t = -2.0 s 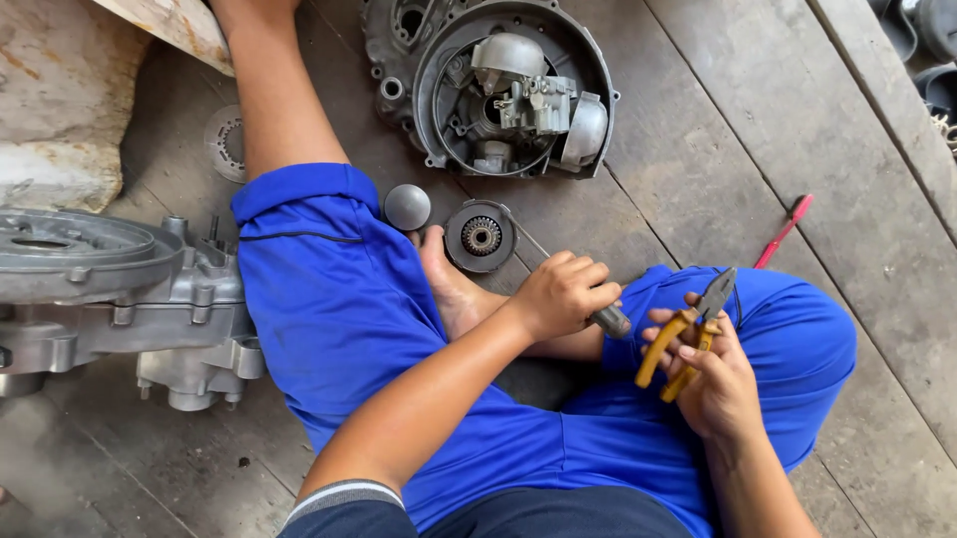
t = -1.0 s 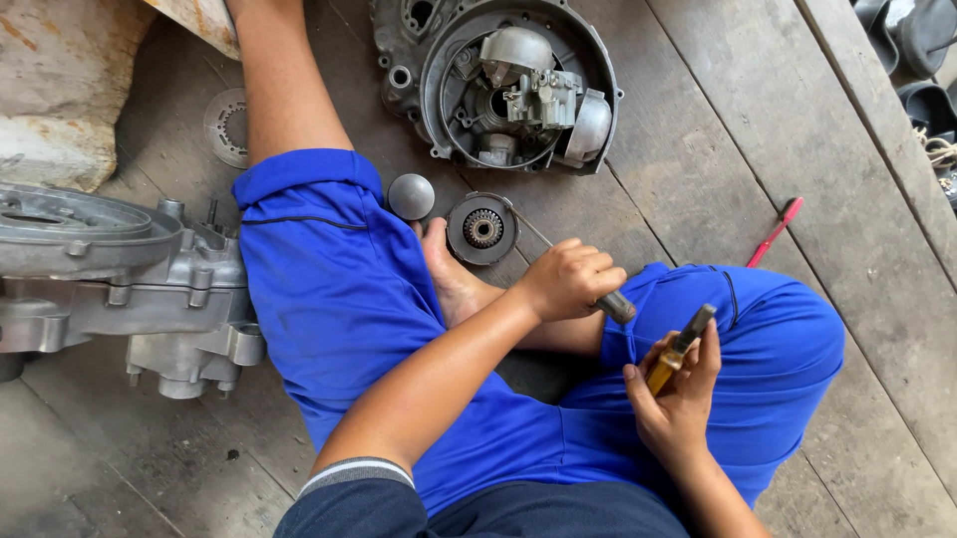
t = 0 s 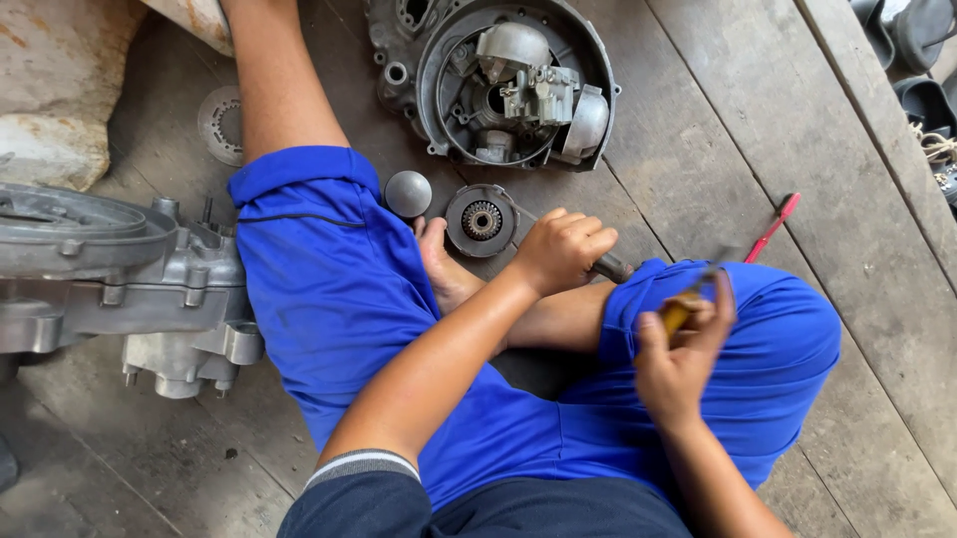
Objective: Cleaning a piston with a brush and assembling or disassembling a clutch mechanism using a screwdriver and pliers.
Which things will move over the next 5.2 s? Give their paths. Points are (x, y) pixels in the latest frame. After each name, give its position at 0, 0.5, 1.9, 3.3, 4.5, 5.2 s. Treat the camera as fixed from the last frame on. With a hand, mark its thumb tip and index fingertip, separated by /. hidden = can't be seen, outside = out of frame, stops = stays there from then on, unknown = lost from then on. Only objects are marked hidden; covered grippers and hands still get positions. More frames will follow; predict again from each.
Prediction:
yellow-handled pliers: (688, 299) (687, 292) (636, 305) (668, 306) (740, 301) (674, 273)
dark-handled screwdriver: (568, 239) (575, 242) (573, 236) (576, 226) (571, 215) (546, 210)
left hand: (609, 253)/(600, 245) (613, 254)/(612, 250) (611, 242)/(617, 237) (617, 225)/(618, 225) (617, 233)/(617, 210) (609, 216)/(595, 200)
right hand: (649, 314)/(726, 274) (644, 310)/(722, 275) (603, 323)/(657, 268) (648, 307)/(655, 283) (697, 312)/(788, 279) (638, 296)/(712, 245)

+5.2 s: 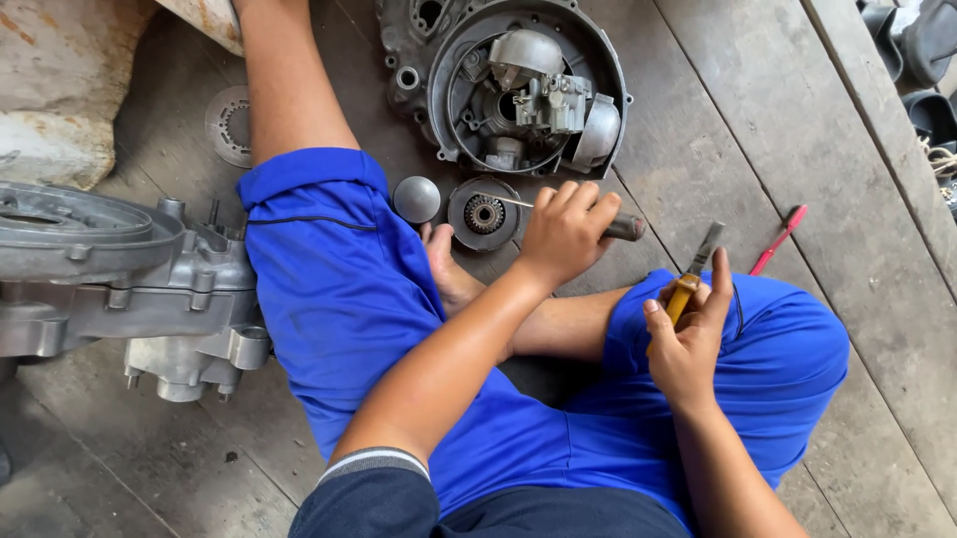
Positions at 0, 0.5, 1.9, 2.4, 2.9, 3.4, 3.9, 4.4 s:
yellow-handled pliers: (689, 279) (682, 276) (689, 299) (789, 315) (779, 259) (728, 256) (691, 256) (654, 282)
dark-handled screwdriver: (561, 212) (453, 254) (591, 247) (586, 231) (596, 269) (471, 257) (466, 310) (362, 367)
round clutch assembly with gear: (483, 214) (488, 206) (505, 233) (505, 233) (505, 233) (509, 230) (511, 265) (503, 263)
left hand: (624, 220)/(610, 204) (487, 221)/(485, 202) (641, 259)/(648, 246) (636, 243)/(634, 227) (637, 265)/(640, 259) (525, 236)/(526, 238) (521, 299)/(525, 287) (430, 346)/(411, 331)
right hand: (652, 302)/(729, 252) (647, 301)/(709, 248) (659, 323)/(694, 277) (741, 329)/(816, 286) (727, 279)/(786, 240) (686, 275)/(734, 232) (656, 287)/(698, 233) (624, 310)/(652, 256)

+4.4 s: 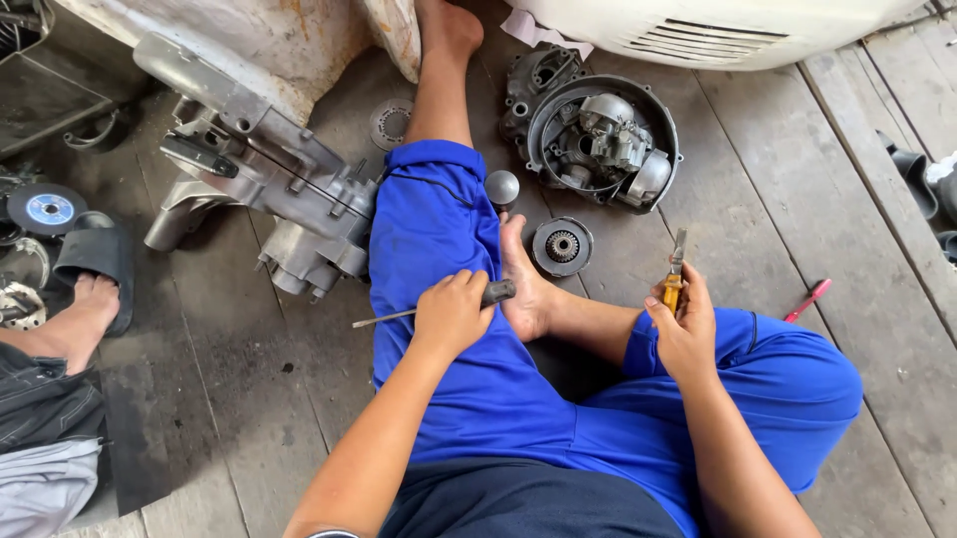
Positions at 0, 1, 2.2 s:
yellow-handled pliers: (674, 279) (610, 263) (595, 266)
dark-handled screwdriver: (435, 306) (597, 324) (623, 311)
left hand: (490, 305)/(479, 288) (631, 360)/(633, 330) (666, 338)/(652, 329)
right hand: (649, 300)/(674, 258) (600, 281)/(613, 264) (592, 281)/(596, 264)

